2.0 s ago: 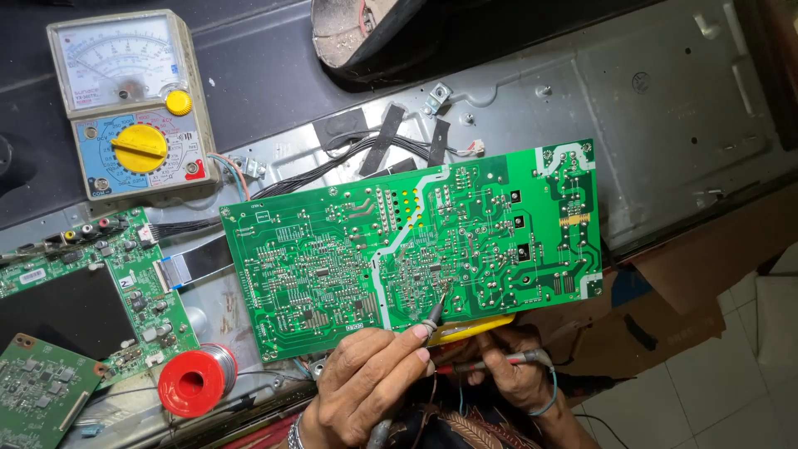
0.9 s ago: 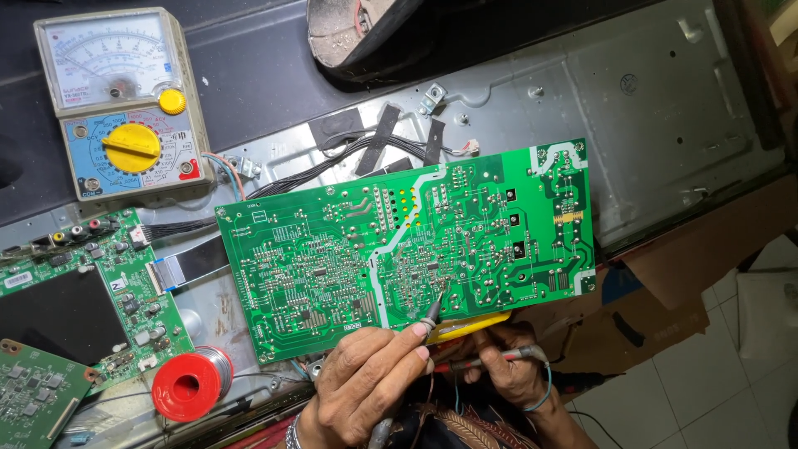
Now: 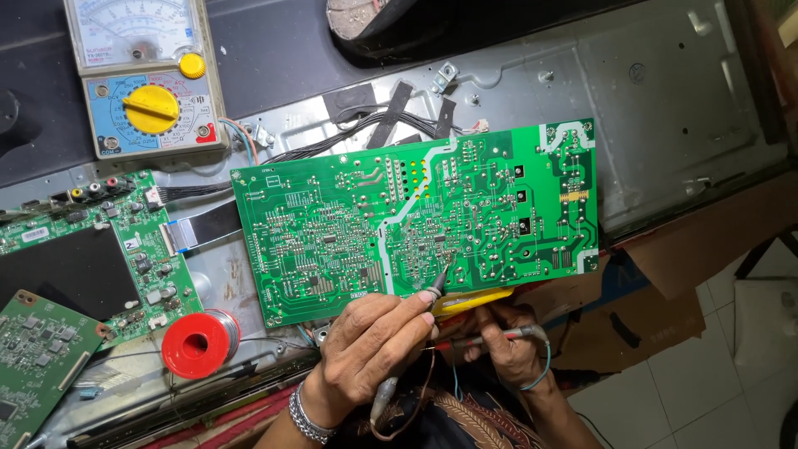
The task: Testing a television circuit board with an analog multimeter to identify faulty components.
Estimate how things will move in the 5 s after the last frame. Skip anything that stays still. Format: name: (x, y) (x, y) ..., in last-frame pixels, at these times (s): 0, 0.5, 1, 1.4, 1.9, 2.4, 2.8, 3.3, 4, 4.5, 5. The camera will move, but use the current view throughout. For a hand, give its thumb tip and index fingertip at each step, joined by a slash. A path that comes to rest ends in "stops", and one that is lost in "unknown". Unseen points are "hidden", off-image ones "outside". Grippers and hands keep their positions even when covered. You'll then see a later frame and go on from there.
red and gray multimeter probe: (496, 337) (497, 337) (497, 336) (497, 336) (497, 337) (497, 336) (497, 337) (495, 335) (496, 336) (663, 313) (601, 255)
right hand: (479, 317)/(463, 319) (477, 315)/(463, 325) (480, 320)/(460, 315) (478, 315)/(464, 319) (478, 316)/(461, 318) (482, 319)/(468, 311) (480, 314)/(470, 313) (480, 316)/(461, 314) (475, 312)/(470, 334) (648, 324)/(662, 301) (578, 237)/(577, 226)

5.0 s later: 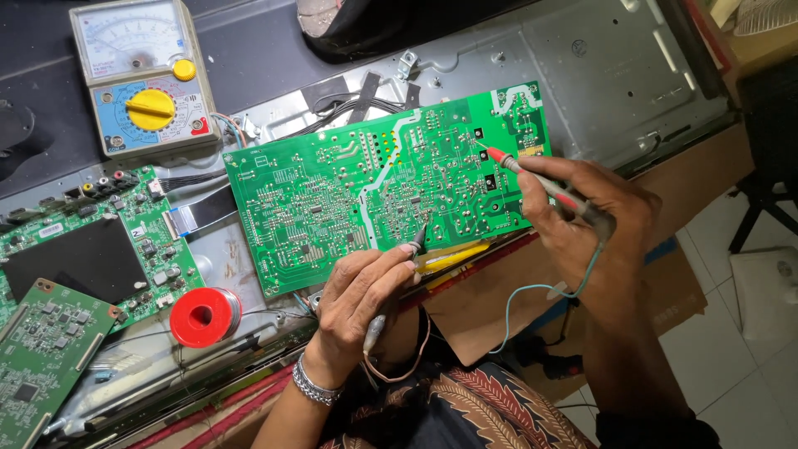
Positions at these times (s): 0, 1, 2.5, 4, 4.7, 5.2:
red and gray multimeter probe: (546, 186) (549, 175) (537, 183) (541, 202) (557, 270) (552, 256)
right hand: (525, 172)/(524, 164) (531, 160)/(529, 152) (517, 165)/(512, 157) (524, 194)/(522, 178) (549, 263)/(550, 246) (533, 258)/(548, 235)

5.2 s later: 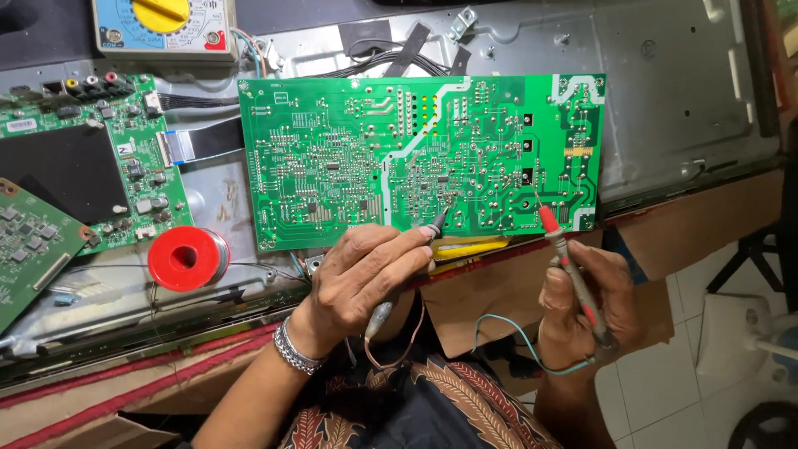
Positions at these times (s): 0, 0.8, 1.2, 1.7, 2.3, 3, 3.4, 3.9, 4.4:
red and gray multimeter probe: (575, 274) (560, 324) (554, 324) (524, 256) (546, 242) (540, 248) (536, 245) (526, 241) (513, 233)
left hand: (412, 273)/(427, 250) (414, 269)/(424, 251) (419, 267)/(425, 252) (420, 269)/(428, 252) stops
right hand: (555, 272)/(575, 251) (557, 317)/(542, 298) (549, 316)/(534, 298) (513, 248)/(516, 227) (534, 225)/(530, 208) (523, 227)/(521, 215) (521, 226)/(518, 213) (505, 220)/(501, 210) (489, 215)/(486, 205)

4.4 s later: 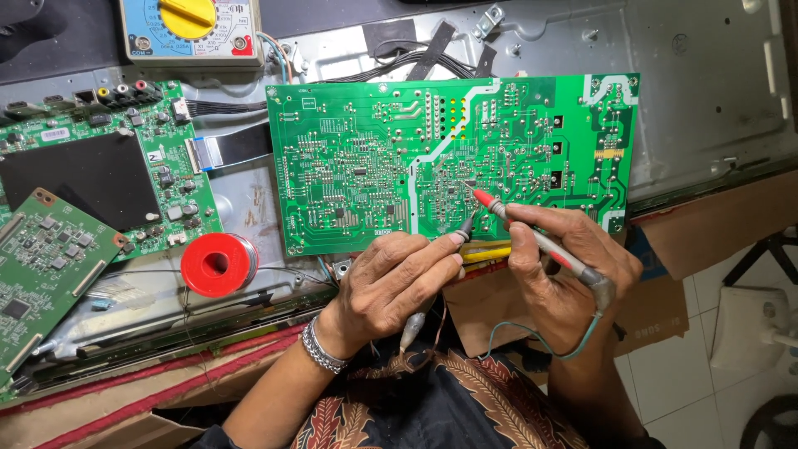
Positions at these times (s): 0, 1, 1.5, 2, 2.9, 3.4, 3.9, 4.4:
red and gray multimeter probe: (542, 241) (546, 240) (546, 241) (547, 244) (545, 253) (568, 255) (572, 256) (563, 258)
right hand: (518, 222)/(514, 211) (524, 218)/(519, 213) (520, 219)/(516, 214) (523, 223)/(518, 218) (523, 232)/(512, 231) (554, 230)/(541, 224) (556, 232)/(547, 226) (544, 235)/(531, 232)

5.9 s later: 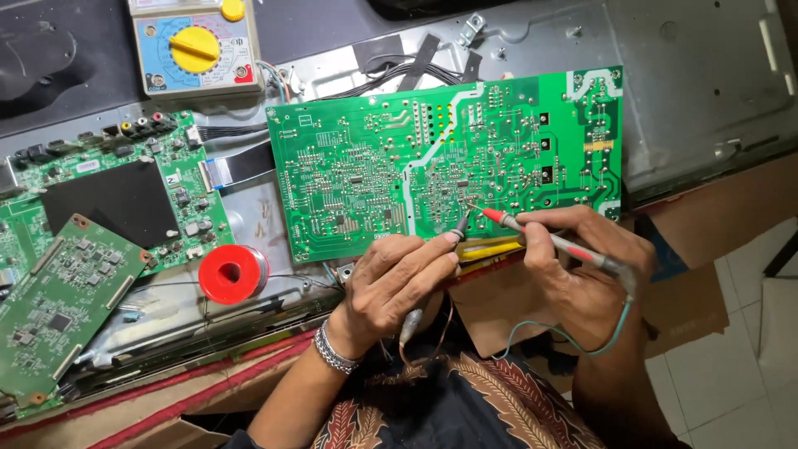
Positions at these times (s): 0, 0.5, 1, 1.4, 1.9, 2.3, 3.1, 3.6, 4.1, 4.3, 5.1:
red and gray multimeter probe: (557, 242) (557, 240) (557, 243) (559, 243) (557, 242) (556, 241) (556, 239) (566, 242) (552, 257) (552, 259) (540, 275)
black and gray multimeter probe: (435, 274) (437, 275) (439, 277) (437, 277) (437, 276) (438, 274) (438, 270) (434, 258) (437, 263) (448, 277) (451, 278)
left hand: (439, 283)/(453, 258) (440, 285)/(456, 257) (437, 275)/(455, 252) (442, 276)/(456, 255) (444, 281)/(456, 257) (449, 274)/(455, 256) (453, 269)/(458, 251) (454, 270)/(458, 249) (451, 256)/(460, 250) (452, 286)/(463, 253) (473, 264)/(474, 258)
right hand: (539, 219)/(524, 221) (536, 221)/(527, 221) (536, 224)/(528, 224) (542, 225)/(529, 225) (537, 224)/(530, 221) (538, 224)/(528, 221) (533, 221)/(526, 221) (548, 224)/(537, 219) (533, 240)/(523, 237) (529, 241)/(523, 241) (515, 258)/(508, 251)

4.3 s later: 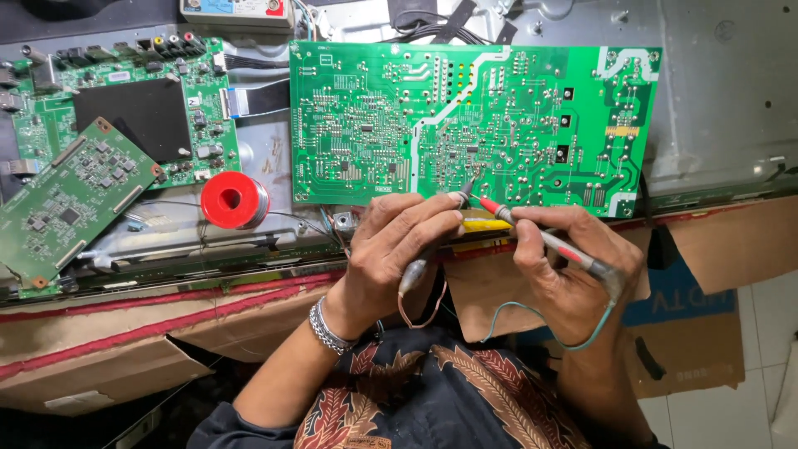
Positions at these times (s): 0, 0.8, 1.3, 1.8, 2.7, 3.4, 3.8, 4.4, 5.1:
red and gray multimeter probe: (549, 238) (532, 251) (532, 250) (564, 273) (580, 286) (593, 234) (589, 231) (583, 227) (577, 227)
black and gray multimeter probe: (436, 234) (438, 233) (439, 233) (307, 224) (227, 0) (458, 176) stops
left hand: (439, 244)/(457, 215) (463, 223)/(466, 218) (462, 224)/(465, 219) (328, 212)/(347, 185) outside (484, 177)/(499, 163) (484, 170)/(494, 159) (485, 176)/(494, 163) (479, 174)/(488, 160)
right hand: (528, 217)/(522, 216) (510, 230)/(504, 221) (509, 232)/(505, 219) (550, 245)/(541, 238) (568, 260)/(565, 249) (581, 216)/(574, 201) (577, 207)/(568, 194) (569, 205)/(560, 195) (566, 204)/(555, 193)

